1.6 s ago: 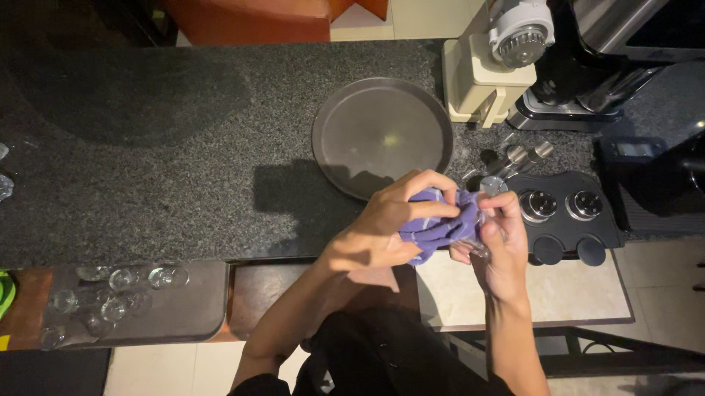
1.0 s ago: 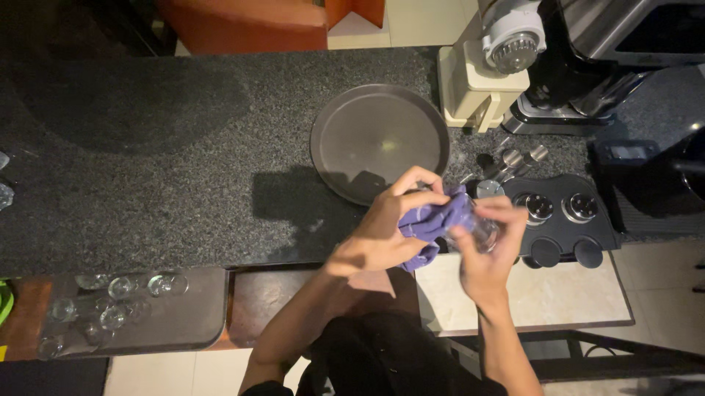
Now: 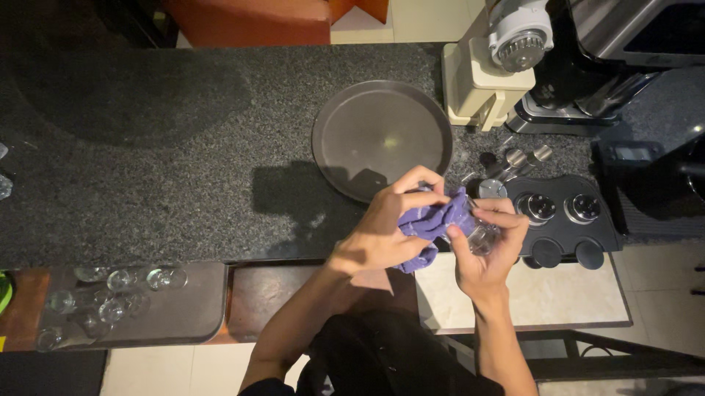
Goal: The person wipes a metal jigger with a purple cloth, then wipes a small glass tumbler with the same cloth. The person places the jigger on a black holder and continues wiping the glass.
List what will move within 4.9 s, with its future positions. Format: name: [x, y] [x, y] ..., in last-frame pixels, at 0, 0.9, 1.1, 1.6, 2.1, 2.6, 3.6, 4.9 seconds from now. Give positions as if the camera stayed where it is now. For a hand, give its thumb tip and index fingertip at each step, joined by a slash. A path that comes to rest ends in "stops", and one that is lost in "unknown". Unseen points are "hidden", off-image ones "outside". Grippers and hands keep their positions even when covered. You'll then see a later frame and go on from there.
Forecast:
purple checked cloth: [434, 223] [432, 217] [432, 219] [433, 194] [417, 187] [422, 188] [418, 169] [428, 186]
small clear glass tumbler: [480, 232] [468, 230] [478, 228] [459, 222] [447, 187] [465, 171] [444, 177] [459, 182]
left hand: [428, 238]/[448, 202] [426, 232]/[446, 203] [435, 233]/[448, 202] [429, 201]/[436, 172] [418, 206]/[415, 167] [422, 209]/[423, 170] [421, 192]/[413, 154] [435, 215]/[434, 159]
right hand: [451, 229]/[483, 218] [486, 201]/[465, 209] [454, 221]/[483, 214] [477, 213]/[447, 187] [425, 207]/[461, 162] [444, 190]/[481, 152] [427, 195]/[457, 155] [473, 177]/[463, 149]

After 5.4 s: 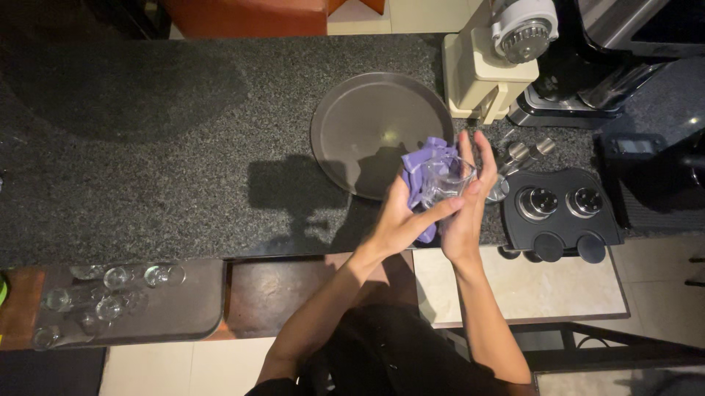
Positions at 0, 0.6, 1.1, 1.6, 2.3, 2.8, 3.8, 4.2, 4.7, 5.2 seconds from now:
purple checked cloth: [422, 176] [442, 167] [485, 160] [472, 168] [476, 167] [467, 185] [473, 184] [467, 181] [460, 196] [478, 184]
small clear glass tumbler: [446, 181] [440, 173] [448, 163] [433, 168] [439, 180] [427, 170] [433, 180] [429, 177] [420, 178] [438, 189]
left hand: [456, 203]/[442, 155] [448, 187]/[432, 136] [439, 180]/[438, 150] [440, 188]/[428, 144] [447, 202]/[432, 157] [443, 188]/[419, 145] [444, 198]/[428, 157] [442, 194]/[421, 158] [435, 190]/[416, 156] [449, 205]/[432, 169]
right hand: [482, 183]/[481, 138] [466, 183]/[444, 161] [451, 182]/[487, 148] [466, 189]/[476, 165] [470, 186]/[486, 158] [457, 195]/[482, 171] [465, 196]/[489, 166] [455, 194]/[482, 164] [447, 204]/[472, 172] [464, 193]/[490, 168]

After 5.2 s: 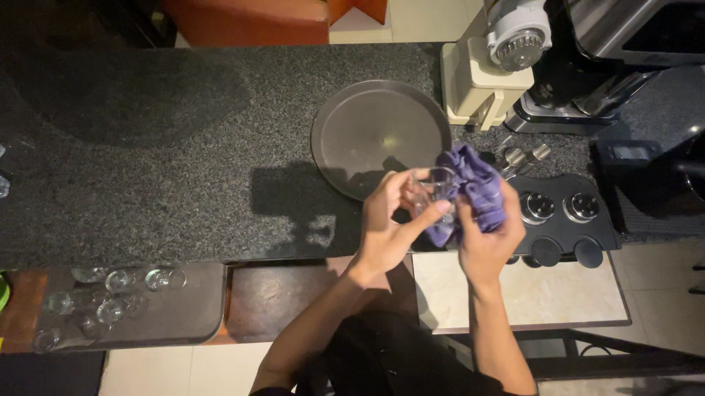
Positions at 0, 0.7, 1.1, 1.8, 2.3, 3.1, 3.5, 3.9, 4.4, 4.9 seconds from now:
purple checked cloth: [474, 189] [463, 200] [460, 207] [477, 196] [469, 201] [464, 206] [460, 213] [471, 205] [454, 216] [464, 205]
small clear glass tumbler: [434, 194] [421, 179] [419, 179] [431, 190] [431, 186] [428, 184] [422, 180] [432, 186] [417, 183] [426, 190]
left hand: [445, 209]/[429, 174] [430, 201]/[412, 157] [431, 197]/[412, 152] [440, 211]/[426, 169] [437, 208]/[417, 158] [437, 203]/[417, 160] [436, 202]/[417, 161] [442, 208]/[420, 162] [428, 199]/[412, 163] [438, 211]/[423, 170]
right hand: [460, 197]/[485, 173] [456, 203]/[476, 184] [452, 210]/[472, 190] [462, 205]/[491, 187] [452, 211]/[489, 182] [449, 214]/[480, 184] [450, 221]/[477, 191] [455, 215]/[485, 191] [435, 223]/[465, 195] [447, 216]/[479, 186]

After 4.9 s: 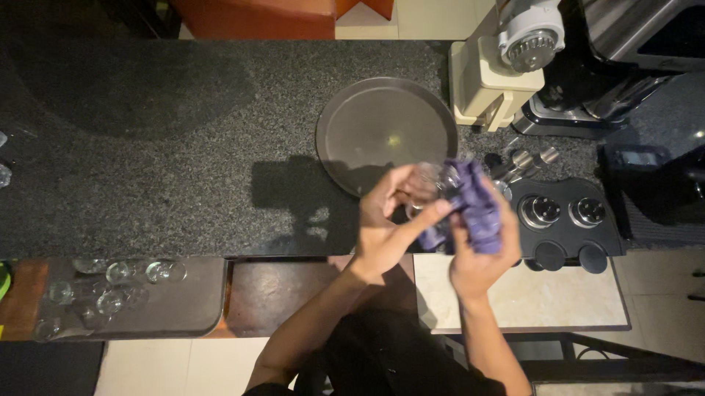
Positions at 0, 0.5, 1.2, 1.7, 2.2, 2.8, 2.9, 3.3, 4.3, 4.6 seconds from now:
purple checked cloth: [471, 205] [481, 200] [464, 220] [474, 206] [470, 204] [454, 217] [472, 202] [480, 200] [455, 220] [469, 183]
small clear glass tumbler: [434, 189] [436, 196] [424, 185] [432, 195] [432, 194] [418, 191] [429, 195] [440, 198] [419, 186] [459, 228]
left hand: [445, 210]/[431, 168] [448, 218]/[431, 173] [439, 203]/[416, 166] [445, 205]/[427, 186] [440, 200]/[421, 187] [424, 190]/[414, 178] [441, 202]/[424, 174] [452, 218]/[429, 172] [437, 196]/[411, 159] [471, 258]/[463, 198]
right hand: [454, 215]/[488, 186] [462, 212]/[492, 187] [443, 228]/[474, 197] [464, 222]/[485, 188] [457, 217]/[478, 188] [446, 229]/[462, 195] [456, 212]/[477, 189] [472, 204]/[480, 185] [448, 225]/[465, 201] [463, 199]/[488, 168]

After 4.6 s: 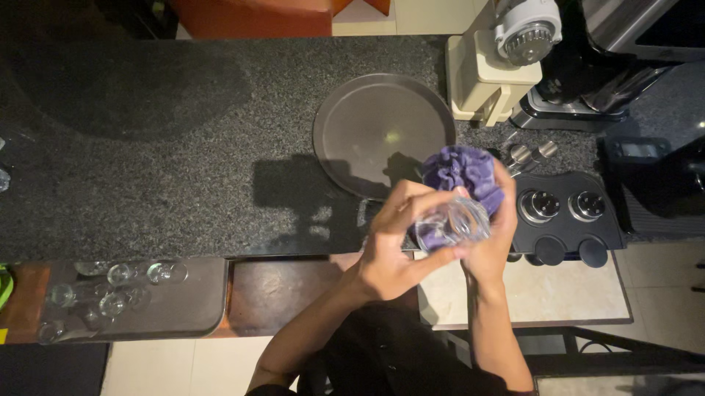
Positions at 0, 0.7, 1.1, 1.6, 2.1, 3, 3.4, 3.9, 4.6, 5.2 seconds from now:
purple checked cloth: [463, 179] [427, 193] [438, 210] [448, 204] [452, 198] [483, 230] [499, 241] [501, 246] [471, 238] [417, 224]
small clear glass tumbler: [452, 224] [453, 221] [488, 214] [476, 215] [483, 217] [502, 243] [514, 245] [519, 252] [495, 257] [440, 253]
left hand: [464, 254]/[456, 194] [464, 247]/[454, 193] [446, 218]/[406, 148] [444, 201]/[451, 173] [463, 215]/[460, 168] [494, 254]/[489, 206] [512, 261]/[506, 210] [514, 265]/[507, 218] [486, 256]/[472, 219] [429, 240]/[420, 199]
right hand: [456, 195]/[481, 163] [478, 240]/[455, 194] [534, 212]/[481, 194] [501, 208]/[486, 174] [495, 201]/[483, 162] [508, 227]/[499, 183] [520, 227]/[506, 188] [526, 235]/[511, 195] [500, 234]/[494, 192] [442, 232]/[445, 185]

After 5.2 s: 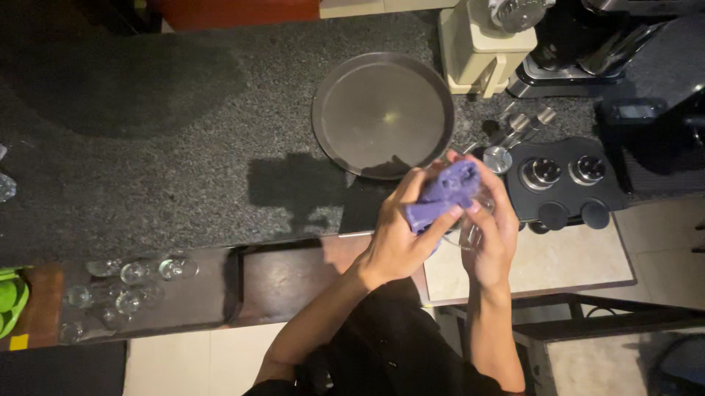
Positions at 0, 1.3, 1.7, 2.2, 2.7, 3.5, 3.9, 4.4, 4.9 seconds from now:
purple checked cloth: [444, 196] [416, 190] [414, 191] [413, 193] [416, 190] [433, 193] [409, 184] [421, 189] [419, 189]
small clear glass tumbler: [467, 225] [442, 211] [440, 213] [445, 209] [435, 215] [455, 199] [461, 174] [471, 169] [472, 182]
left hand: [458, 212]/[446, 170] [428, 210]/[414, 165] [427, 204]/[415, 175] [424, 206]/[419, 170] [423, 207]/[417, 165] [422, 212]/[427, 163] [412, 199]/[405, 165] [417, 220]/[423, 171] [430, 240]/[429, 171]
right hand: [469, 203]/[468, 157] [446, 188]/[445, 151] [450, 187]/[445, 153] [455, 186]/[453, 150] [443, 189]/[437, 153] [491, 183]/[452, 156] [487, 178]/[482, 135] [465, 177]/[487, 137] [466, 186]/[476, 161]

